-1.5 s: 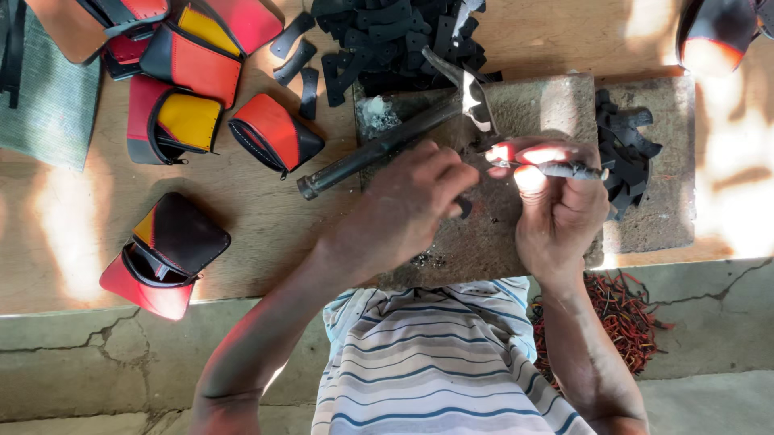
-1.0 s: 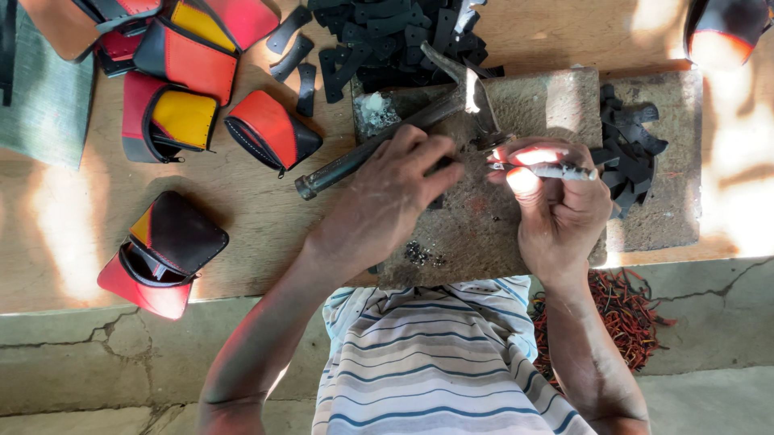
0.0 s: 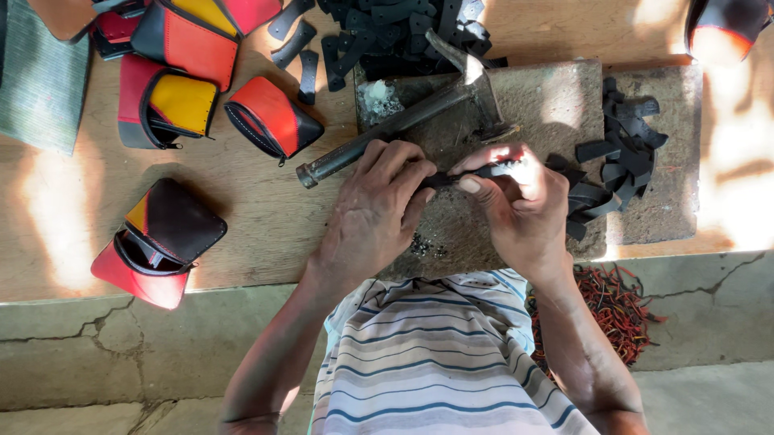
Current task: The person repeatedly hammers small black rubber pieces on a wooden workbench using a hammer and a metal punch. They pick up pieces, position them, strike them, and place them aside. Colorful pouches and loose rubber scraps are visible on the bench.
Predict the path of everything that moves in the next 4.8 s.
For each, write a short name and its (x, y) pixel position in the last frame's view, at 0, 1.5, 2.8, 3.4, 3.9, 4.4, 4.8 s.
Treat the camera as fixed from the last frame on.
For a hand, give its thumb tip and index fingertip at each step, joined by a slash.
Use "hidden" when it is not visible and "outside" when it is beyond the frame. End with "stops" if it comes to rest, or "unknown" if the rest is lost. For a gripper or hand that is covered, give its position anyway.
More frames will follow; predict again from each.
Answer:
claw hammer: (405, 120) (401, 122) (381, 133) (390, 130) (422, 143) (387, 85) (421, 105)
metal hole punch: (481, 173) (458, 174) (452, 171) (455, 171) (454, 178) (448, 171) (468, 157)
left hand: (430, 195)/(428, 170) (329, 155)/(317, 125) (292, 180)/(327, 130) (282, 194)/(317, 150) (283, 178)/(316, 108) (328, 174)/(341, 107) (394, 139)/(394, 102)
right hand: (464, 176)/(467, 163) (445, 176)/(441, 173) (448, 182)/(434, 173) (449, 182)/(442, 181) (447, 187)/(438, 183) (446, 184)/(433, 176) (452, 164)/(448, 162)

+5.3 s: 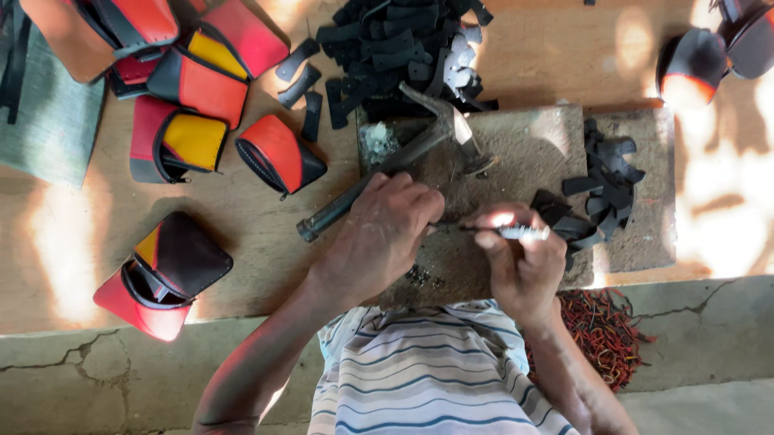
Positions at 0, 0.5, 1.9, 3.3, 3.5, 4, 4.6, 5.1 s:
metal hole punch: (505, 231) (509, 260) (514, 209) (451, 199) (450, 202) (448, 199) (455, 208) (453, 207)
left hand: (426, 224)/(428, 221) (513, 176)/(546, 166) (426, 230)/(425, 173) (435, 291)/(436, 257) (434, 289)/(433, 257) (443, 287)/(432, 250) (431, 291)/(432, 266) (429, 291)/(430, 267)
right hand: (477, 233)/(484, 225) (473, 255)/(487, 238) (491, 214)/(496, 203) (432, 207)/(436, 199) (431, 210)/(434, 201) (438, 210)/(432, 199) (458, 210)/(434, 202) (438, 210)/(433, 201)

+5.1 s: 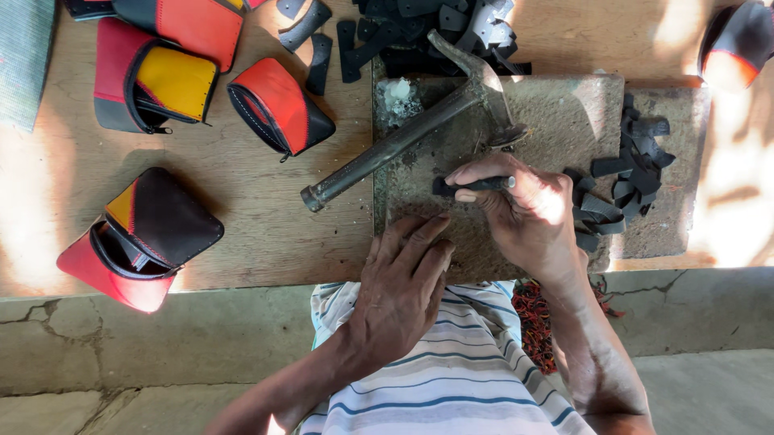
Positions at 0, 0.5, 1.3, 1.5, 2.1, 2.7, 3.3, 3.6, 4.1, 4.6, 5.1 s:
claw hammer: (414, 128) (414, 128) (424, 143) (443, 152) (456, 127) (470, 91) (437, 113) stops
metal hole punch: (484, 184) (471, 173) (473, 185) (469, 182) (474, 184) (493, 185) (508, 171) (570, 165) (515, 174) (486, 176) (482, 171)
small black rubber piece: (443, 186) (440, 185) (450, 201) (452, 200) (457, 198) (462, 196) (460, 182) (464, 186) (458, 184) (443, 184) (440, 184)
left hand: (442, 272)/(446, 247) (401, 187)/(385, 160) (338, 204)/(365, 148) (331, 203)/(392, 152) (322, 174)/(369, 86) (449, 116)/(447, 86) (439, 216)/(455, 186) (446, 209)/(456, 188) (430, 223)/(440, 190) (426, 235)/(430, 194) (428, 235)/(431, 195)
right hand: (464, 185)/(464, 176) (463, 185)/(460, 172) (472, 199)/(463, 174) (465, 191)/(460, 177) (477, 195)/(467, 190) (475, 191)/(476, 180) (492, 174)/(496, 167) (542, 166)/(552, 166) (492, 176)/(505, 167) (466, 178)/(471, 169) (460, 180)/(467, 172)

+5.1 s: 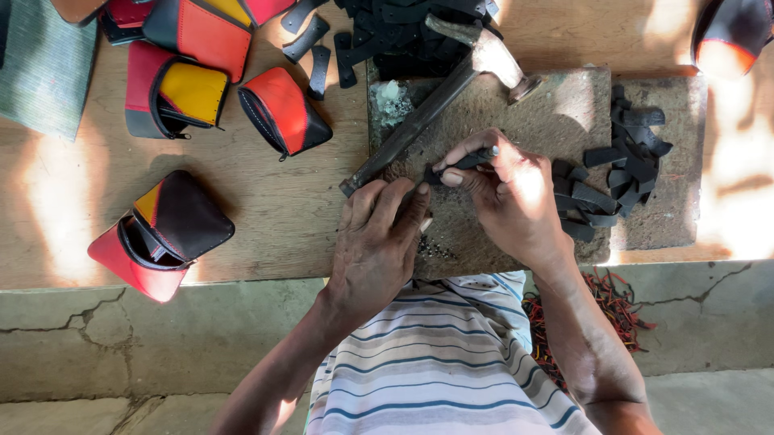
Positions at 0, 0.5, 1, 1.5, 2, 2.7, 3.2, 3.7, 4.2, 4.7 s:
claw hammer: (428, 110) (428, 110) (428, 110) (427, 107) (426, 101) (423, 148) (384, 72) (440, 67) (422, 100) (422, 100)
metal hole punch: (472, 160) (471, 160) (466, 162) (464, 166) (457, 172) (459, 171) (461, 170) (462, 165) (465, 169) (546, 158)
small black rubber piece: (433, 175) (432, 174) (431, 174) (429, 176) (429, 179) (441, 190) (441, 188) (433, 179) (427, 178) (445, 171)
left hand: (425, 226)/(425, 187) (421, 227)/(424, 187) (384, 160)/(369, 137) (412, 147)/(381, 128) (405, 143)/(392, 136) (323, 192)/(375, 137) (277, 156)/(306, 57) (406, 120)/(414, 70) (428, 197)/(424, 175) (429, 194)/(425, 167)
right hand: (452, 170)/(456, 160) (457, 167)/(454, 158) (467, 176)/(451, 160) (464, 163)/(446, 148) (466, 187)/(437, 168) (449, 182)/(447, 172) (453, 182)/(450, 176) (463, 179)/(447, 165) (464, 183)/(450, 165) (523, 160)/(527, 143)

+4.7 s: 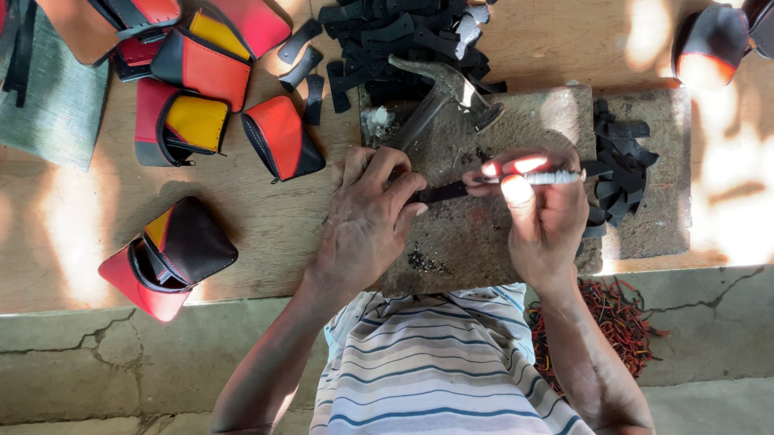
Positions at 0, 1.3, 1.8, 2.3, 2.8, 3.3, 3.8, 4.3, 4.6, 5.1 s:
metal hole punch: (535, 179) (737, 207) (682, 224) (707, 200) (636, 190) (734, 192) (735, 208) (764, 227) (616, 220) (505, 248)
bunch of black rubber pieces: (622, 163) (622, 163) (605, 199) (658, 181) (554, 180) (527, 173) stops
small black rubber piece: hidden hidden hidden hidden hidden (645, 186) (635, 178) (617, 210) (443, 205) (440, 194)
left hand: (426, 214)/(422, 189) (591, 176)/(619, 130) (569, 178)/(625, 133) (630, 193)/(669, 160) (539, 204)/(554, 140) (547, 195)/(538, 141) (619, 208)/(617, 188) (565, 235)/(601, 213) (421, 214)/(419, 205) (417, 213)/(419, 196)
right hand: (512, 182)/(517, 165) (726, 197)/(709, 193) (679, 217)/(656, 217) (700, 191)/(676, 184) (622, 190)/(608, 195) (719, 185)/(705, 178) (720, 205)/(703, 199) (756, 228)/(735, 214) (594, 229)/(584, 215) (488, 258)/(474, 245)

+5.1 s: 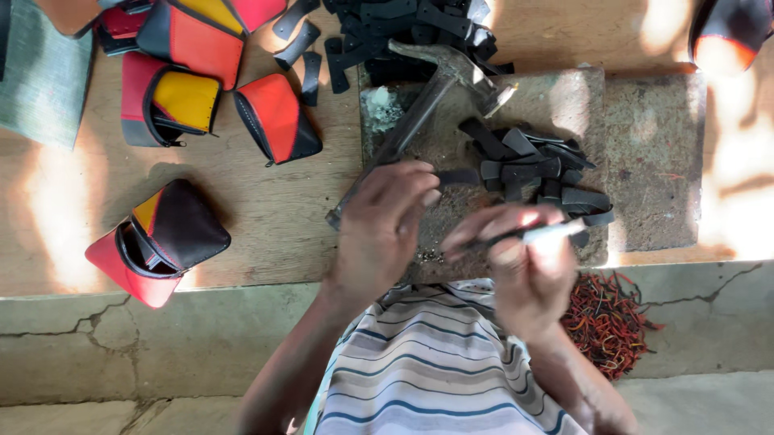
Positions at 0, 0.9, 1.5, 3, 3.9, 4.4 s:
claw hammer: (409, 123) (409, 123) (409, 123) (382, 163) (388, 100) (418, 96)
metal hole punch: (522, 236) (465, 168) (463, 167) (446, 177) (462, 181) (484, 163)
small black rubber piece: (455, 176) (425, 185) (424, 182) hidden (439, 206) (438, 189)
left hand: (427, 196)/(430, 178) (424, 200)/(413, 133) (325, 186)/(325, 148) (291, 202)/(323, 148) (359, 152)/(354, 124) (390, 142)/(393, 112)
right hand: (504, 245)/(489, 231) (451, 169)/(451, 164) (449, 174)/(446, 167) (448, 185)/(437, 170) (458, 193)/(448, 180) (466, 164)/(464, 160)

